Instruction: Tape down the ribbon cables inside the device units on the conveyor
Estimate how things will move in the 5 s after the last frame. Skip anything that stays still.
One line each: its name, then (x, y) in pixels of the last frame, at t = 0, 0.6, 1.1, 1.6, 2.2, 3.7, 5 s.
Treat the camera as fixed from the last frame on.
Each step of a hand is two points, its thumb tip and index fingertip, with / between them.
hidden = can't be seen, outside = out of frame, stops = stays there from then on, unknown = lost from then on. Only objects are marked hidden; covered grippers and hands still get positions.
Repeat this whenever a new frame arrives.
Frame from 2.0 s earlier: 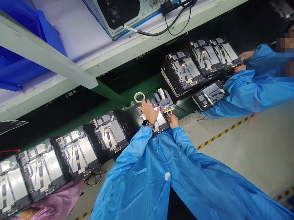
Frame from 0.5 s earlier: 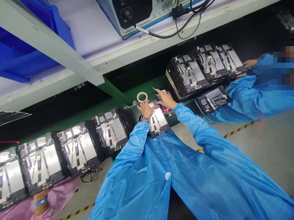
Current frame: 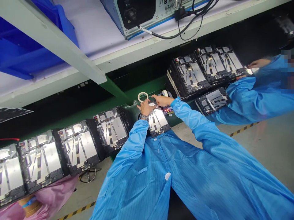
left hand: (155, 106)/(151, 102) (156, 106)/(151, 102) (156, 106)/(151, 102) (156, 105)/(151, 102) (156, 106)/(150, 102) (155, 106)/(150, 102) (148, 104)/(144, 101)

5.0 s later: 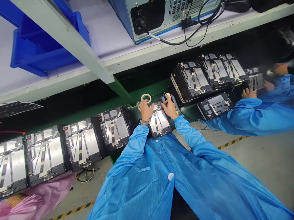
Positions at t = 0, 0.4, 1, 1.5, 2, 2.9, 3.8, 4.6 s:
left hand: (152, 105)/(148, 101) (145, 117)/(142, 113) (146, 114)/(145, 112) (146, 113)/(143, 111) (146, 113)/(142, 109) (146, 115)/(147, 112) (146, 113)/(147, 111) (156, 123)/(148, 117)
right hand: (162, 105)/(164, 96) (150, 113)/(146, 105) (149, 111)/(142, 107) (150, 115)/(148, 112) (151, 115)/(148, 114) (151, 113)/(148, 113) (152, 117)/(147, 115) (165, 124)/(167, 118)

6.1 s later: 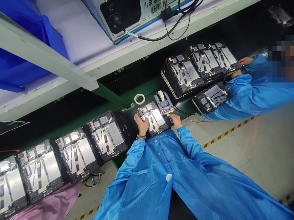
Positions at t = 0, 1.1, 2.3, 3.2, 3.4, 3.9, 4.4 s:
short white tape strip: (168, 115) (176, 104) (149, 90) hidden hidden hidden hidden
left hand: (146, 118)/(138, 113) (153, 107)/(155, 107) (153, 107)/(151, 106) stops
right hand: (168, 114)/(170, 116) (170, 111)/(176, 107) (154, 103)/(151, 91) (156, 106)/(148, 99) (156, 107)/(148, 100) (154, 107)/(146, 98) (154, 107)/(146, 96)

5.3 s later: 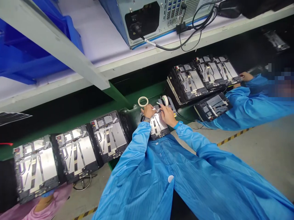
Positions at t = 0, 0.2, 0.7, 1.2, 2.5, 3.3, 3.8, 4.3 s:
short white tape strip: hidden hidden hidden hidden (140, 107) (146, 119) stops
left hand: (157, 110)/(153, 109) (156, 110)/(153, 109) (154, 107)/(153, 106) (142, 120)/(140, 118) (145, 116)/(143, 116) (145, 117)/(141, 113) (145, 117)/(143, 113) (145, 116)/(146, 114)
right hand: (163, 112)/(160, 102) (163, 116)/(159, 107) (163, 117)/(159, 108) (149, 117)/(145, 107) (148, 114)/(142, 109) (148, 119)/(146, 117) (149, 116)/(147, 116) (150, 114)/(147, 115)

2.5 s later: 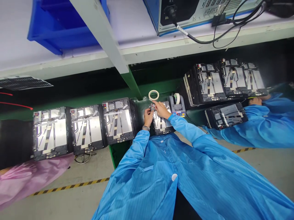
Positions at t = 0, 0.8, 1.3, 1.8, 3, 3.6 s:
short white tape strip: (151, 100) (154, 112) (154, 111) (154, 111) hidden hidden
left hand: (153, 110)/(151, 109) (153, 110)/(150, 106) (153, 111)/(152, 106) (154, 110)/(154, 108) (154, 110)/(154, 107) (162, 124)/(152, 117)
right hand: (157, 108)/(152, 102) (156, 113)/(155, 111) (158, 110)/(156, 110) (158, 109)/(156, 109) (170, 114)/(167, 110) (171, 124)/(173, 121)

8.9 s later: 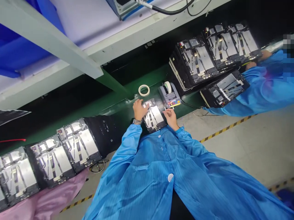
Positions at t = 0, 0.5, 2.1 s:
short white tape strip: (164, 111) (152, 98) hidden
left hand: (148, 103)/(143, 100) (153, 104)/(150, 99) (153, 104)/(149, 101)
right hand: (164, 113)/(166, 111) (154, 103)/(152, 96) unknown

